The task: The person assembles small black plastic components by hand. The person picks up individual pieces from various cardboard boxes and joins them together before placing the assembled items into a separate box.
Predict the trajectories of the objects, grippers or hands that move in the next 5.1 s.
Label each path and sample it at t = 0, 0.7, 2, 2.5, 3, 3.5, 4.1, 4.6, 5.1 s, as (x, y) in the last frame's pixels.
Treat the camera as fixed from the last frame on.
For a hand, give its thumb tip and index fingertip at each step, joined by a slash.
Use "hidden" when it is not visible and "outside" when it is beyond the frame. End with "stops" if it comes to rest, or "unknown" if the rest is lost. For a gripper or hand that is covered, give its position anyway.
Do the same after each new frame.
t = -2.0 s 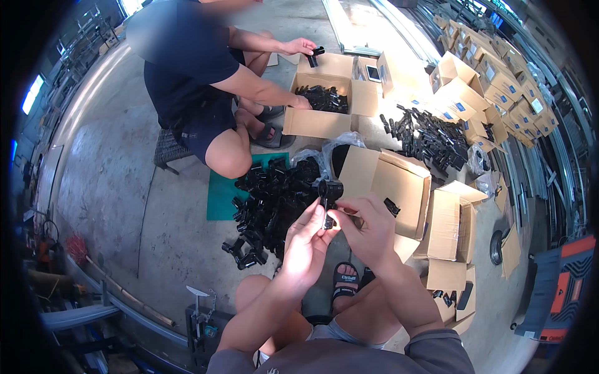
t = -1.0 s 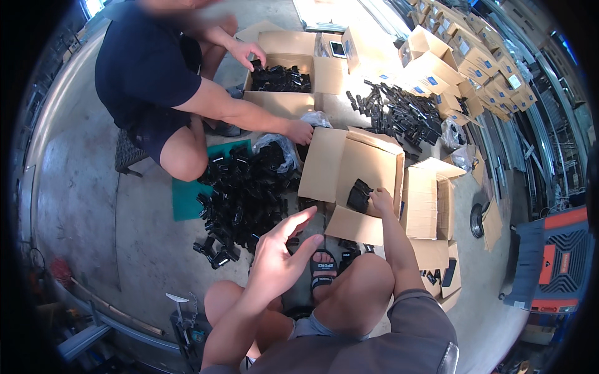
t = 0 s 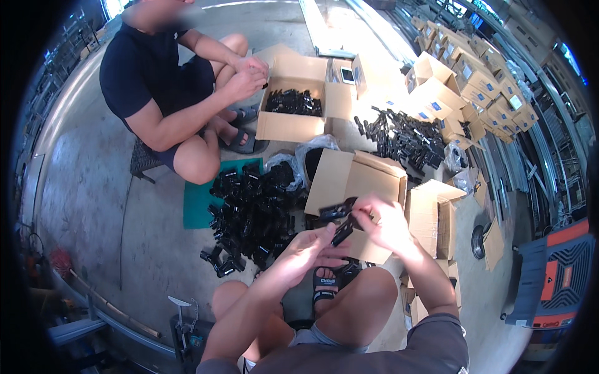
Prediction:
black pipe joint connector: (341, 218) (319, 215) (319, 233) (319, 233) (300, 229) (272, 216) (274, 215) (274, 212) (289, 216)
left hand: (332, 226)/(343, 233) (319, 233)/(311, 213) (325, 251)/(325, 210) (325, 249)/(322, 209) (308, 246)/(297, 209) (279, 222)/(263, 197) (281, 222)/(264, 198) (281, 219)/(266, 194) (299, 230)/(278, 191)
right hand: (361, 212)/(360, 207) (345, 209)/(344, 195) (329, 231)/(327, 208) (327, 229)/(327, 209) (335, 200)/(330, 193) (320, 169)/(320, 168) (318, 173)/(316, 171) (317, 163)/(317, 157) (312, 218)/(304, 206)

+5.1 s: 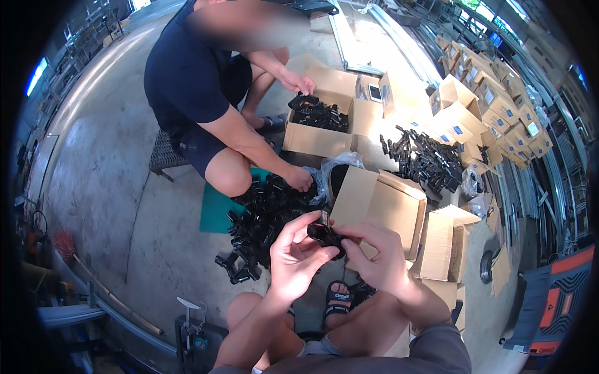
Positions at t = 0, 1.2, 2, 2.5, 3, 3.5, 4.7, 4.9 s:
black pipe joint connector: (326, 237) (335, 252) (335, 252) (330, 236) (334, 232) (327, 232) (269, 221) (266, 219)
left hand: (335, 252)/(318, 212) (346, 273)/(337, 245) (346, 267)/(341, 243) (333, 250)/(326, 212) (320, 234)/(332, 228) (319, 236)/(330, 225) (261, 229)/(269, 221) (259, 226)/(266, 219)
right hand: (348, 241)/(341, 229) (354, 256)/(358, 250) (351, 259)/(355, 252) (330, 254)/(337, 236) (344, 236)/(337, 231) (339, 234)/(339, 228) (327, 182)/(327, 181) (313, 193)/(312, 190)

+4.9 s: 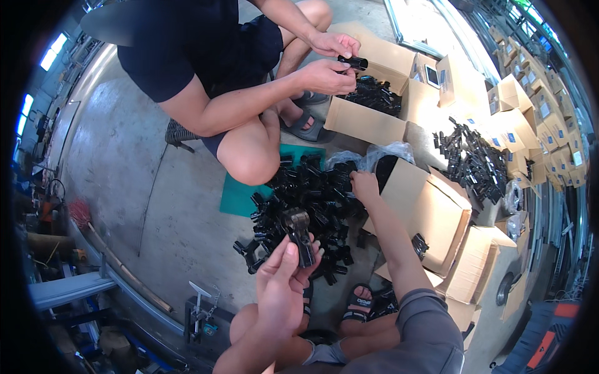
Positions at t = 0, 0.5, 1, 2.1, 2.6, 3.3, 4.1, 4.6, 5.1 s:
black pipe joint connector: (299, 235) (311, 231) (319, 237) (315, 238) (353, 249) (387, 260) (399, 268) stops
left hand: (289, 246)/(299, 232) (303, 241)/(312, 233) (308, 247)/(321, 236) (306, 245)/(314, 229) (342, 262)/(351, 240) (382, 278)/(381, 252) (394, 288)/(394, 259) stops
right hand: (352, 182)/(352, 178) (346, 185)/(347, 183) (350, 188)/(351, 182) (345, 178)/(345, 174) (380, 265)/(381, 250) (402, 275)/(406, 264) (411, 275)/(414, 269) (402, 279)/(405, 276) (411, 277)/(407, 280)

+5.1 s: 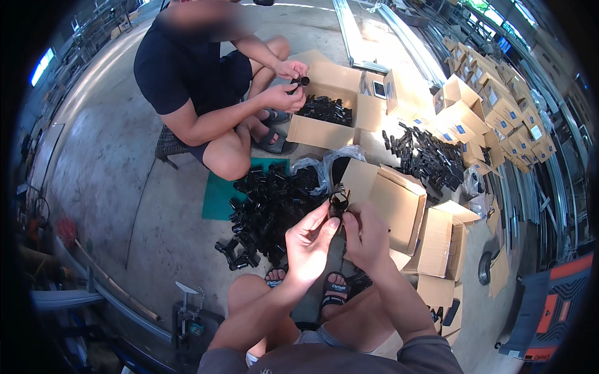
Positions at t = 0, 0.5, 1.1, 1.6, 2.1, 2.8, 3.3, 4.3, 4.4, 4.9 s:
black pipe joint connector: (339, 206) (336, 205) (333, 202) (330, 210) (350, 270) hidden hidden hidden hidden hidden
black pipe joint connector: hidden hidden hidden hidden (379, 229) (373, 227) (380, 230) (351, 199) (349, 190) (345, 200)
left hand: (335, 221)/(332, 201) (322, 213)/(339, 204) (320, 212)/(338, 210) (319, 218)/(327, 210) (349, 275)/(347, 266) (342, 263)/(340, 253) (358, 256)/(355, 247) (345, 200)/(346, 186) (340, 193)/(342, 176) (343, 228)/(341, 197)
right hand: (350, 212)/(350, 219) (344, 217)/(348, 212) (332, 223)/(344, 207) (345, 219)/(347, 212) (385, 229)/(388, 227) (378, 229)/(380, 228) (386, 237)/(391, 231) (354, 210)/(354, 205) (352, 191)/(350, 187) (340, 199)/(346, 191)

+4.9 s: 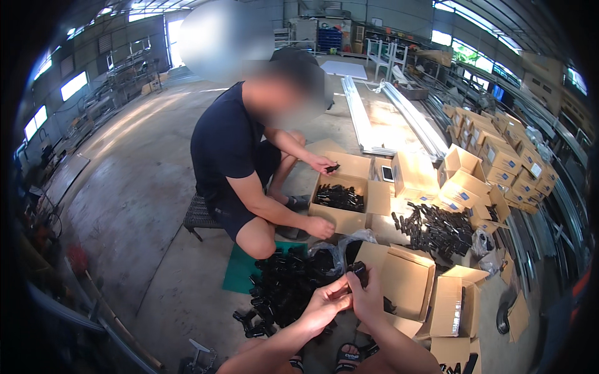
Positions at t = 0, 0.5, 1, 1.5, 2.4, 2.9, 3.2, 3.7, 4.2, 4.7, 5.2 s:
black pipe joint connector: (356, 275) (351, 280) (354, 286) (354, 291) (373, 312) (370, 314) (369, 313) (341, 298) (326, 269) (343, 281) (350, 285)
left hand: (354, 298)/(353, 273) (352, 300)/(348, 268) (354, 304)/(356, 271) (354, 308)/(358, 275) (377, 324)/(376, 296) (374, 327)/(374, 300) (373, 327)/(373, 299) (350, 309)/(339, 287) (333, 285)/(318, 253) (349, 300)/(340, 262) (355, 302)/(351, 266)
right hand: (351, 274)/(356, 268) (352, 282)/(354, 270) (357, 288)/(358, 277) (356, 294)/(356, 280) (347, 288)/(351, 284) (373, 292)/(379, 291) (369, 272)/(372, 271) (360, 258)/(360, 256) (352, 264)/(348, 259) (359, 285)/(357, 277) (364, 287)/(364, 280)

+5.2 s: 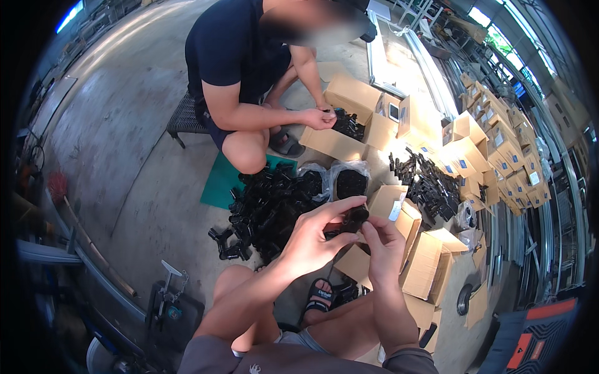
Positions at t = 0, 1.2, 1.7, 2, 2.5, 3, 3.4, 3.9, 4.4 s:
black pipe joint connector: (352, 220) (350, 217) (314, 195) (305, 185) (290, 187) (290, 185) (308, 187) (335, 201) (344, 204)
left hand: (356, 241)/(361, 197) (342, 221)/(349, 211) (305, 196)/(321, 198) (287, 186)/(308, 187) (273, 187)/(295, 187) (278, 186)/(294, 186) (297, 189)/(311, 186) (324, 204)/(336, 197) (333, 210)/(339, 196)
right hand: (365, 224)/(366, 216) (353, 226)/(349, 218) (339, 183)/(333, 186) (325, 176)/(324, 178) (312, 191)/(312, 190) (310, 189)/(312, 186) (337, 183)/(337, 181) (359, 214)/(359, 203) (354, 217)/(359, 206)

